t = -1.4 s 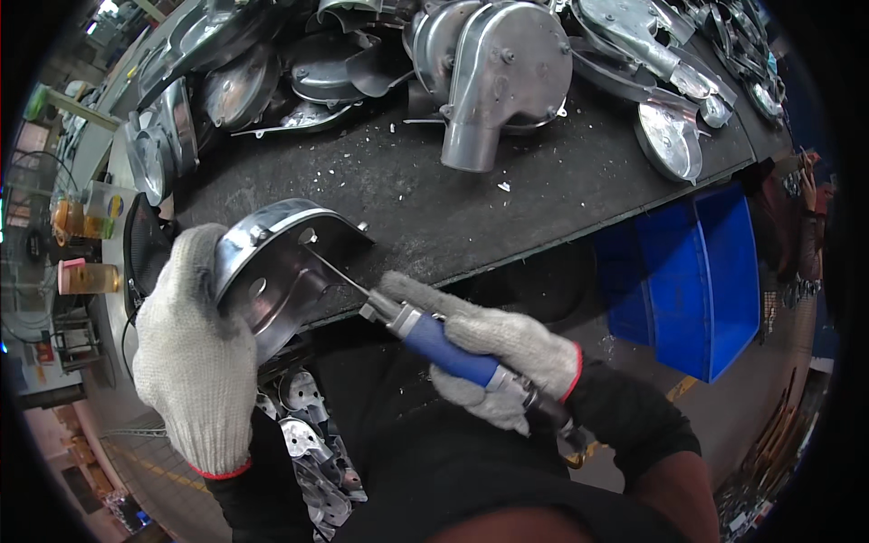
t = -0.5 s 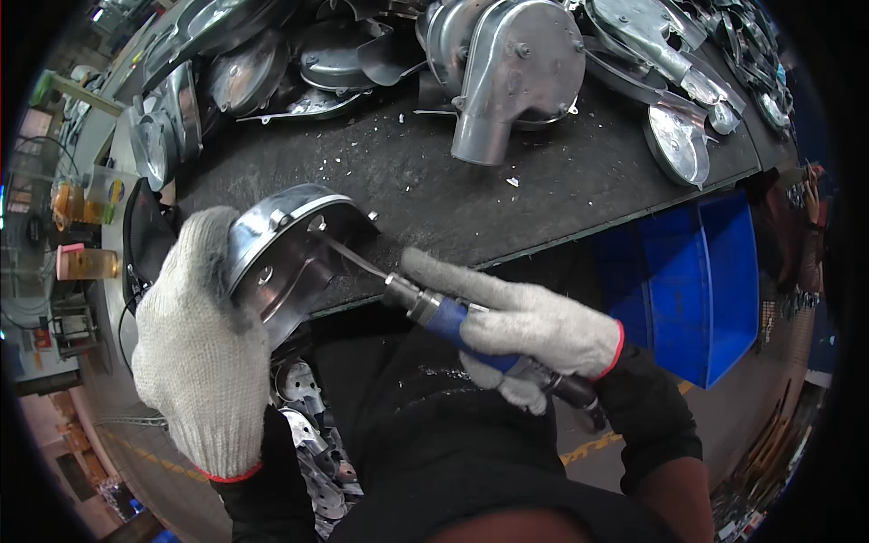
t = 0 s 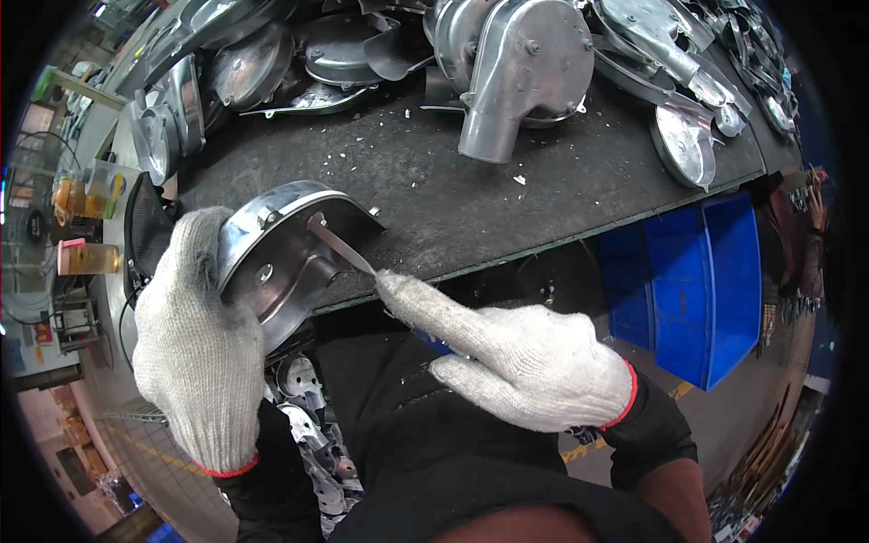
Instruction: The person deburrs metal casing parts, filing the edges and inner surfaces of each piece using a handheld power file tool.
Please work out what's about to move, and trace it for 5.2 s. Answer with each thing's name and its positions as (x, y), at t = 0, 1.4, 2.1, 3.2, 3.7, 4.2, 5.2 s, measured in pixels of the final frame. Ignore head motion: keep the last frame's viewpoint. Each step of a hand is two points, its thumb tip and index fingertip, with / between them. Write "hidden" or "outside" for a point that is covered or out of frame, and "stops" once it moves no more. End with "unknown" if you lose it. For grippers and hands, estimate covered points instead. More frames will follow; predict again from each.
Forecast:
blue handheld power file: (432, 335) (526, 302) (478, 320) (443, 336) (447, 345) (430, 364) (450, 366)
silver metal casing half with spout: (289, 255) (246, 338) (282, 317) (298, 347) (301, 346) (300, 346) (296, 339)
left hand: (226, 284)/(219, 220) (208, 374)/(192, 326) (253, 361)/(227, 348) (262, 396)/(245, 380) (265, 403)/(243, 381) (264, 394)/(244, 379) (261, 394)/(232, 371)
right hand: (442, 366)/(403, 263) (533, 352)/(531, 246) (473, 358)/(495, 278) (456, 349)/(434, 297) (458, 353)/(438, 301) (449, 385)/(414, 315) (446, 356)/(425, 313)

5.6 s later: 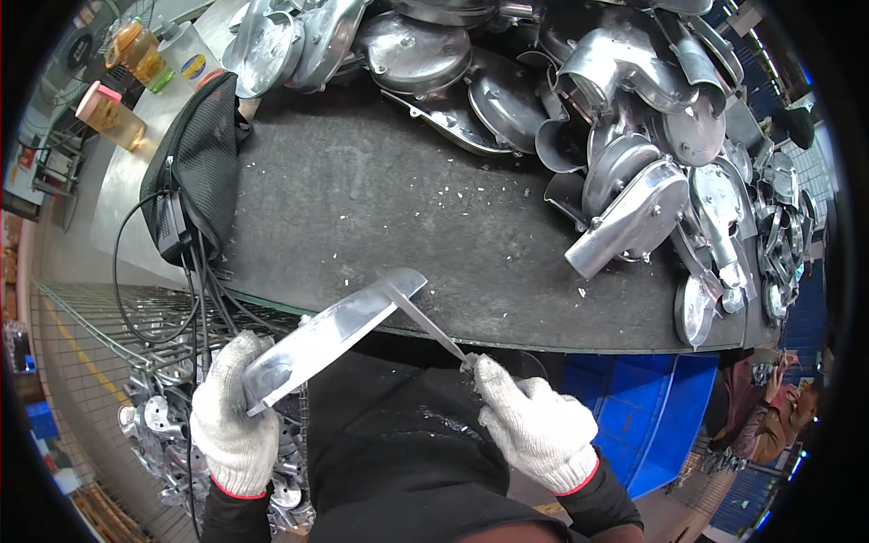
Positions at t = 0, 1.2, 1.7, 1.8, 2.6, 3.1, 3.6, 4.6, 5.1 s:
blue handheld power file: (472, 369) (456, 440) (480, 478) (483, 491) (530, 438) (524, 444) (523, 428) (530, 385) (489, 429)
silver metal casing half with spout: (334, 338) (347, 351) (356, 357) (358, 362) (408, 315) (407, 321) (421, 293) (353, 326) (309, 323)
left hand: (269, 380)/(247, 342) (276, 406)/(269, 358) (296, 405)/(283, 360) (299, 405)/(283, 359) (353, 354)/(333, 299) (355, 358)/(336, 306) (352, 334)/(345, 296) (245, 378)/(261, 349) (247, 368)/(248, 346)
right hand: (492, 426)/(481, 366) (479, 487)/(464, 421) (482, 495)/(466, 423) (509, 495)/(451, 433) (537, 476)/(544, 400) (542, 467)/(534, 389) (510, 488)/(531, 376) (518, 418)/(539, 345) (498, 464)/(500, 382)

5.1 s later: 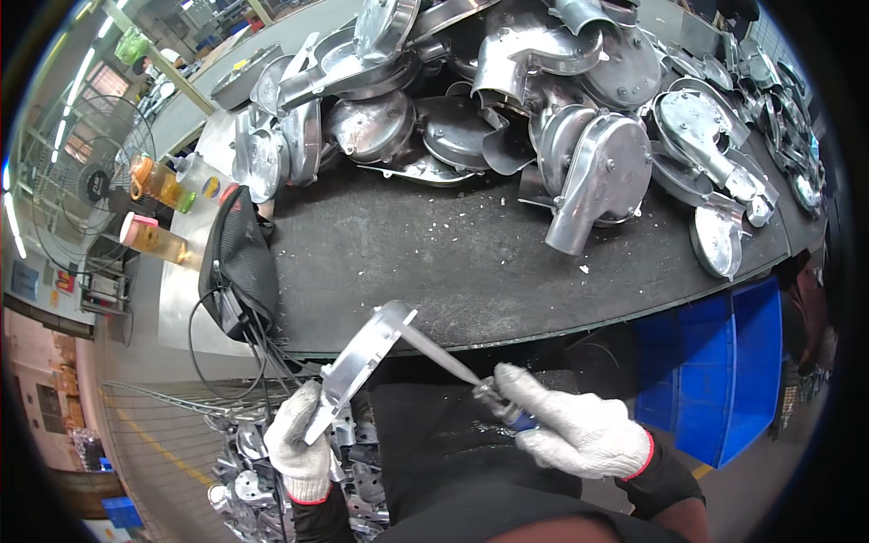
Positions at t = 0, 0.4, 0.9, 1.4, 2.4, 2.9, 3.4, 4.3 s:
blue handheld power file: (511, 413) (495, 409) (498, 422) (496, 399) (524, 386) (541, 392) (546, 375) (503, 421)
silver metal casing half with spout: (357, 364) (357, 363) (363, 360) (372, 352) (375, 342) (374, 337) (380, 338) (373, 328)
left hand: (311, 409)/(310, 392) (323, 411)/(312, 394) (321, 408)/(314, 387) (323, 407)/(317, 381) (330, 405)/(323, 370) (329, 403)/(324, 371) (330, 402)/(324, 374) (336, 404)/(326, 365)
right hand: (527, 444)/(511, 368) (515, 440)/(491, 376) (505, 422)/(469, 389) (512, 432)/(479, 348) (532, 404)/(506, 313) (552, 410)/(525, 343) (558, 389)/(530, 331) (511, 441)/(488, 382)

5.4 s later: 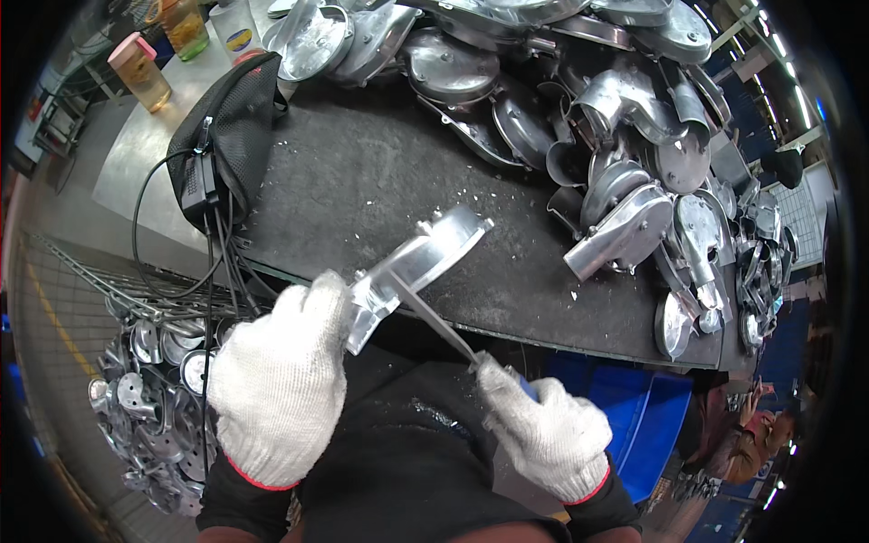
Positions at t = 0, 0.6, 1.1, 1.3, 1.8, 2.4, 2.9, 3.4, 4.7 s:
blue handheld power file: (513, 383) (484, 421) (485, 404) (494, 398) (456, 430) (438, 443) (429, 463) (433, 479) (513, 413)
silver metal casing half with spout: (414, 269) (404, 283) (400, 280) (400, 281) (395, 293) (389, 302) (391, 297) (379, 289) hidden
silver metal casing half with spout: (627, 229) (627, 229) (627, 229) (627, 229) (627, 229) (627, 229) (627, 229) (627, 229) (548, 267)
left hand: (328, 326)/(334, 297) (309, 351)/(326, 295) (298, 350)/(315, 307) (298, 351)/(322, 294) (296, 354)/(309, 316) (298, 360)/(304, 323) (308, 362)/(307, 314) (290, 351)/(294, 319) (502, 247)/(532, 229)
right hand: (493, 426)/(482, 369) (493, 446)/(480, 377) (474, 442)/(453, 405) (478, 440)/(455, 402) (464, 463)/(445, 390) (452, 457)/(419, 402) (437, 493)/(410, 424) (446, 512)/(413, 442) (500, 437)/(532, 387)

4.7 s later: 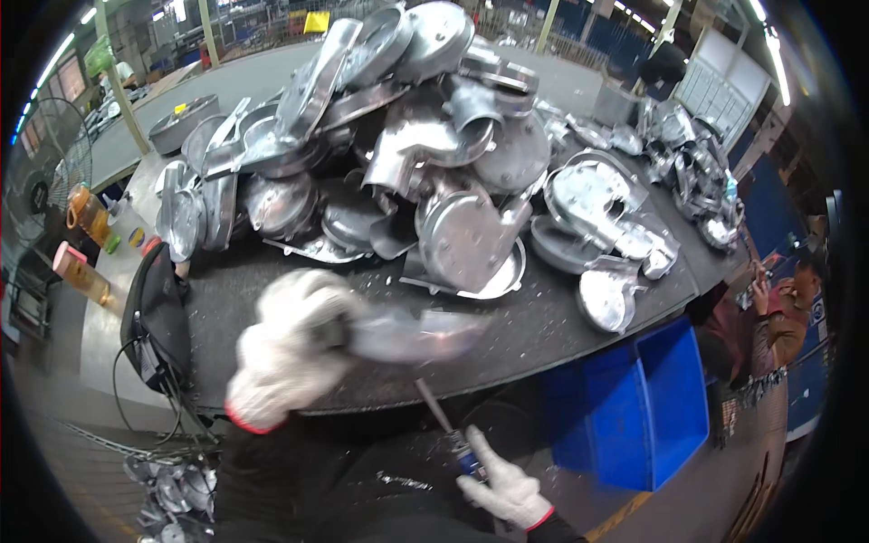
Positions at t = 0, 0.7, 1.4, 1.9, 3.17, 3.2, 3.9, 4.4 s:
blue handheld power file: (467, 457) (475, 457) (465, 470) (446, 439) (437, 435) (433, 435) (439, 434) (438, 430)
silver metal casing half with spout: (401, 335) (319, 371) (318, 373) (328, 370) stops
left hand: (346, 339)/(349, 320) (322, 435)/(306, 410) (326, 436)/(286, 397) (320, 433)/(291, 396) (334, 435)/(301, 407) stops
right hand: (461, 483)/(478, 428) (483, 476)/(476, 427) (472, 488)/(469, 446) (472, 468)/(454, 420) (447, 457)/(445, 404) (447, 456)/(444, 401) (443, 453)/(450, 406) (447, 457)/(448, 409)

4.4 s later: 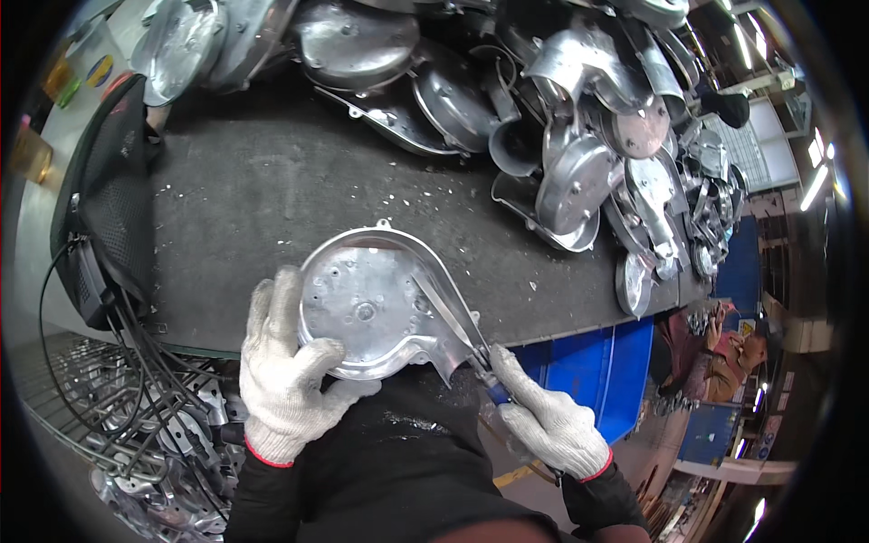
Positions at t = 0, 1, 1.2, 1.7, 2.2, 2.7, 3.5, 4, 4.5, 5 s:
blue handheld power file: (494, 387) (488, 377) (489, 352) (489, 371) (464, 362) (474, 374) (466, 365) (483, 361) (474, 366) (472, 364)
silver metal casing half with spout: (376, 304) (384, 287) (385, 286) (383, 296) (385, 299) (387, 292) stops
left hand: (369, 385)/(333, 357) (358, 376)/(328, 326) (361, 374)/(329, 326) (352, 380)/(328, 330) (357, 377)/(330, 263) (355, 362)/(323, 259) (354, 359)/(322, 252) (353, 355)/(319, 245) stops
right hand: (507, 420)/(504, 362) (504, 403)/(496, 341) (509, 380)/(501, 314) (504, 390)/(490, 328) (482, 387)/(465, 323) (499, 410)/(476, 342) (482, 390)/(462, 329) (516, 396)/(491, 338) (508, 400)/(480, 342) (511, 401)/(479, 345)

